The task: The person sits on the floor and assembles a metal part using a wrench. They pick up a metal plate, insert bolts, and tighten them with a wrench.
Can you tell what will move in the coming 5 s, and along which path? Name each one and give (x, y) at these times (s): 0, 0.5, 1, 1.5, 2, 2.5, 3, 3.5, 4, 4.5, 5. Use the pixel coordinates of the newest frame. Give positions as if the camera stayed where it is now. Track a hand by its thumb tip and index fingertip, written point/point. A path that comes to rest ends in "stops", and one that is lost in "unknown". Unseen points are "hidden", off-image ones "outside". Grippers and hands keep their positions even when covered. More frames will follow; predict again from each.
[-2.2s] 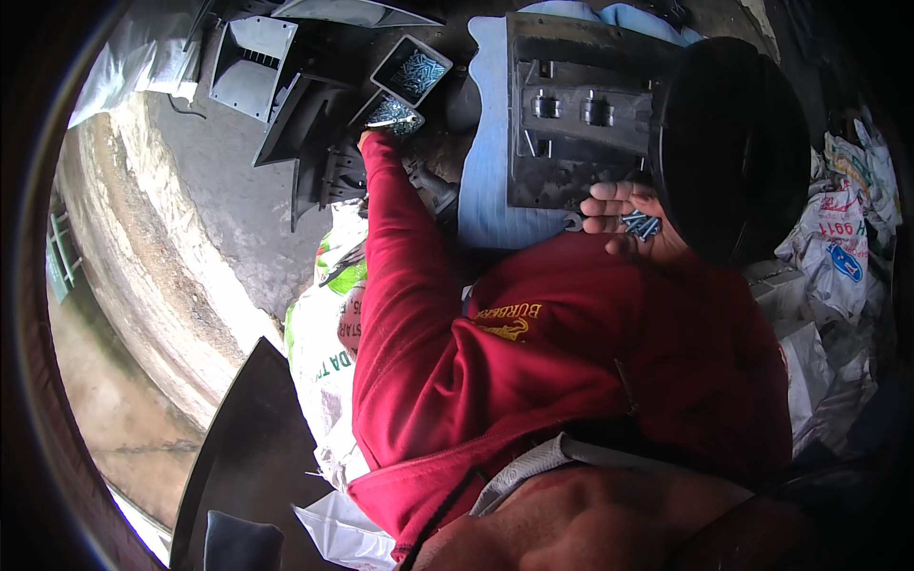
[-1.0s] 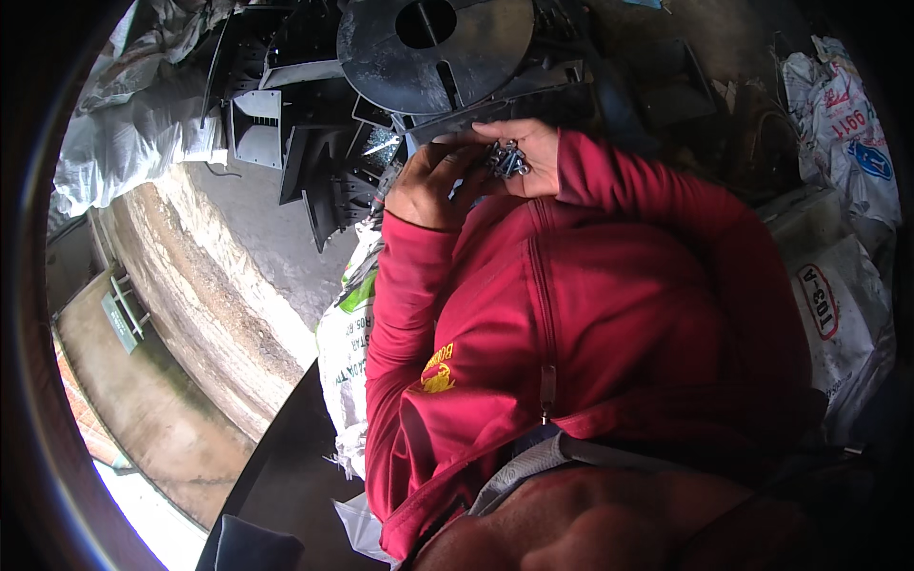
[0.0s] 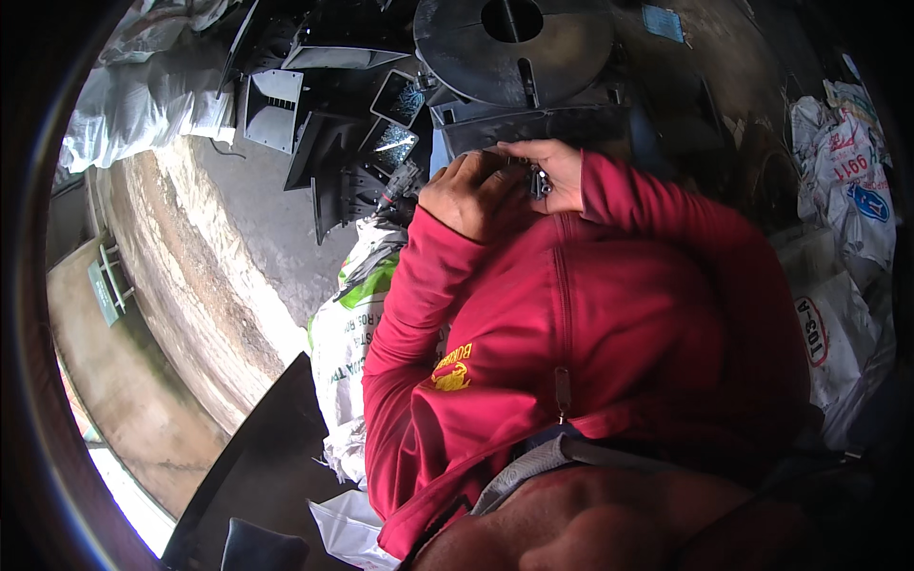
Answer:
handful of silver bolts and nuts: (537, 181) (530, 188) (527, 191) (531, 181) (538, 178) (521, 171) hidden hidden hidden hidden hidden
left hand: (512, 189)/(519, 170) (505, 195)/(511, 177) (501, 185)/(506, 163) (471, 174)/(472, 159) (465, 158)/(460, 146) (389, 113)/(395, 108) (393, 81)/(409, 69) (451, 131)/(427, 47) (458, 130)/(435, 44) stops
right hand: (503, 143)/(485, 157) (496, 148)/(482, 161) (495, 136)/(478, 175) (490, 151)/(479, 159) (491, 145)/(491, 152) (475, 123)/(469, 130) (483, 114)/(490, 129) (485, 111)/(489, 127) (482, 114)/(490, 127) (482, 115)/(499, 129) (485, 115)/(508, 127)

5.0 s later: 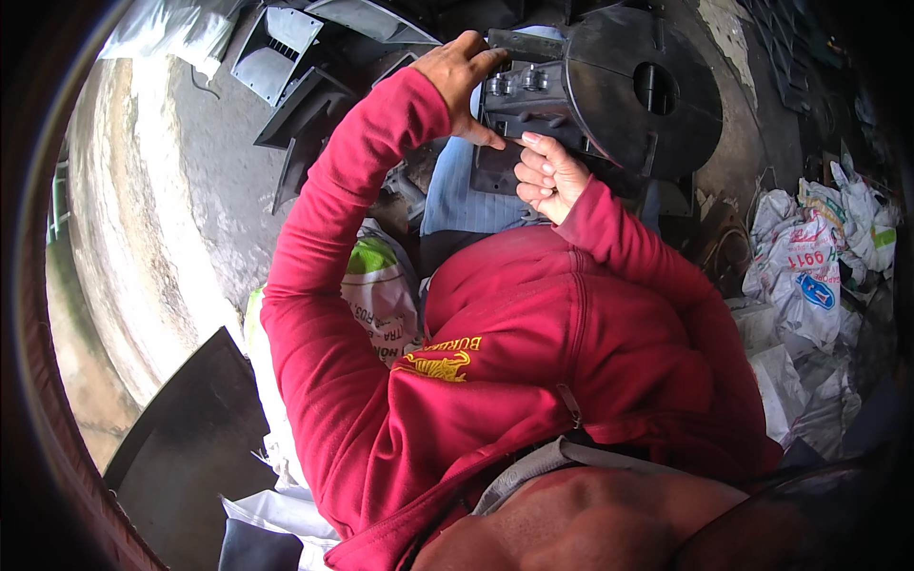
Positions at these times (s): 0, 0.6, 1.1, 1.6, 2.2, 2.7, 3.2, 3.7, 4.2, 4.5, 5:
small silver nut: hidden hidden hidden hidden hidden (472, 126) (497, 128) hidden hidden hidden (499, 122)
left hand: (492, 138)/(509, 51) (494, 138)/(508, 52) (493, 136)/(507, 51) (489, 136)/(506, 50) (455, 114)/(466, 77) (470, 133)/(482, 124) (487, 140)/(480, 127) (496, 139)/(503, 121) (494, 142)/(503, 117) (491, 141)/(496, 123) (513, 199)/(516, 181)

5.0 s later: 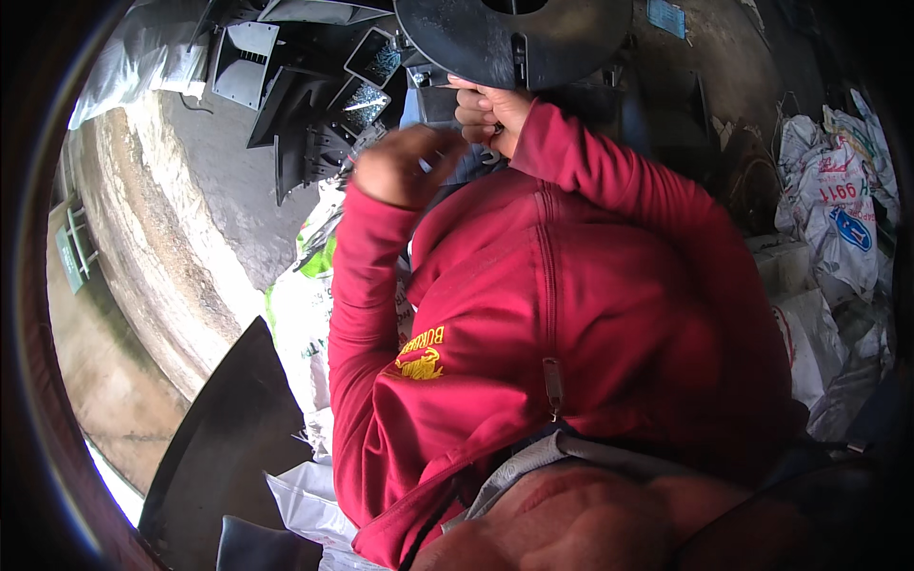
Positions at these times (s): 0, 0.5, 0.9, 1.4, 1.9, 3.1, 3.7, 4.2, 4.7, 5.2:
black horn-shaped part with round flange: (514, 50) (514, 38) (516, 30) (517, 27) (525, 22) (517, 28) (513, 31) (513, 29) (522, 20) (514, 16)
silver combination wrench: hidden (411, 195) (414, 143) (371, 81) (400, 78) (407, 83) (398, 81) (406, 70) (430, 64) (413, 62)
left hand: (463, 149)/(460, 130) (440, 194)/(445, 179) (449, 154)/(445, 151) (421, 96)/(393, 68) (432, 91)/(411, 62) (396, 131)/(391, 90) (394, 126)/(386, 88) (434, 86)/(415, 87) (441, 78)/(423, 80) (439, 75)/(424, 76)

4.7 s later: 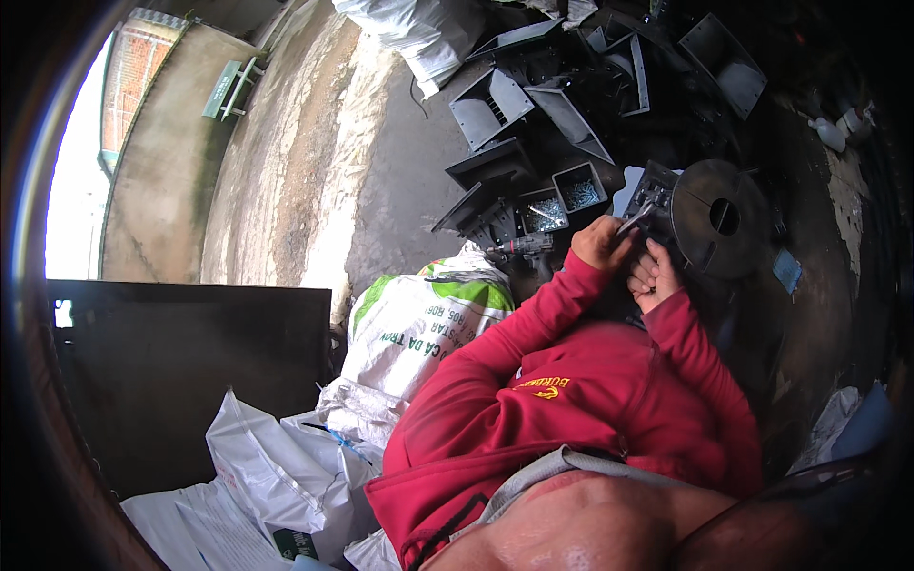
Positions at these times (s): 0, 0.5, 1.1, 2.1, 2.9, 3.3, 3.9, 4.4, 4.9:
black horn-shaped part with round flange: (700, 228) (697, 223) (694, 226) (692, 225) (686, 223) (684, 220) stops
silver combination wrench: (633, 221) (624, 212) (614, 204) (626, 225) (613, 224) (610, 222) (601, 218) (604, 225) (599, 213)
left hand: (633, 236)/(622, 229) (634, 233)/(624, 226) (636, 228)/(623, 225) (629, 240)/(622, 227) (625, 233)/(619, 222) (621, 235)/(618, 220) stops

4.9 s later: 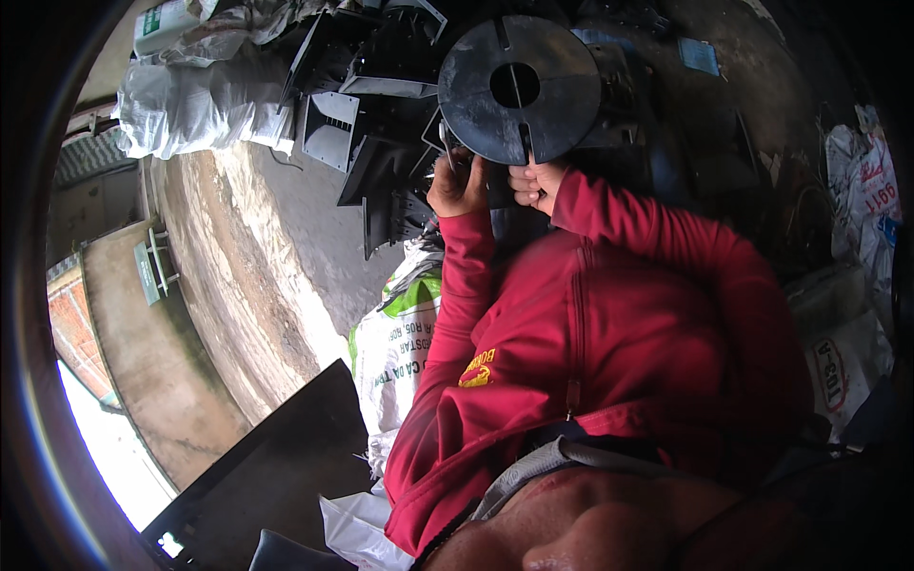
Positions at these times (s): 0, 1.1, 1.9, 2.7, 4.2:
black horn-shaped part with round flange: (526, 103) (546, 103) stops
silver combination wrench: (450, 158) (504, 198) (505, 191) (511, 190) (511, 185)
left hand: (478, 157)/(467, 148) (503, 182)/(527, 201) (508, 175)/(524, 202) (501, 172)/(523, 187) (500, 167)/(514, 180)
right hand: (515, 135)/(518, 162) (509, 144)/(539, 169) stops

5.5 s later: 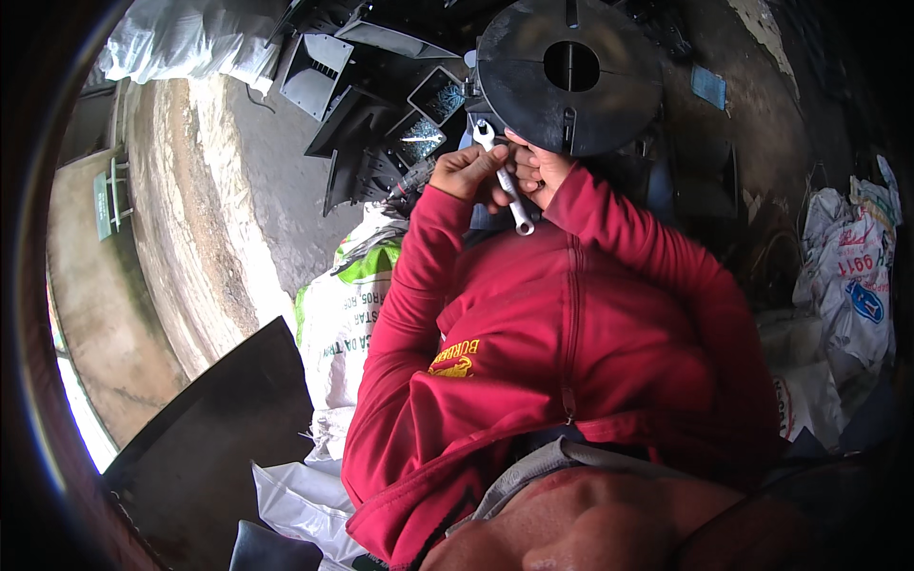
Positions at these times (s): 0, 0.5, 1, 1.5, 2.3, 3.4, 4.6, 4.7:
black horn-shaped part with round flange: (564, 97) (565, 92) (561, 94) (561, 97) (558, 94) (603, 105) stops
silver combination wrench: (504, 177) (456, 173) (501, 168) (489, 182) (478, 172) (572, 203) (575, 200) (567, 202)
handful of silver bolts and nuts: hidden hidden hidden hidden hidden (641, 209) (599, 211) (596, 214)
left hand: (496, 148)/(505, 165) (476, 145)/(471, 168) (491, 138)/(498, 156) (490, 151)/(492, 172) (483, 134)/(485, 155) (589, 212)/(601, 200) (576, 204)/(600, 181) (569, 202)/(590, 182)
right hand: (513, 125)/(530, 150) (514, 128)/(532, 147) (515, 124)/(527, 148) (512, 126)/(523, 146) (520, 121)/(524, 148) (654, 166)/(614, 159) (601, 165)/(572, 173) (599, 165)/(570, 173)

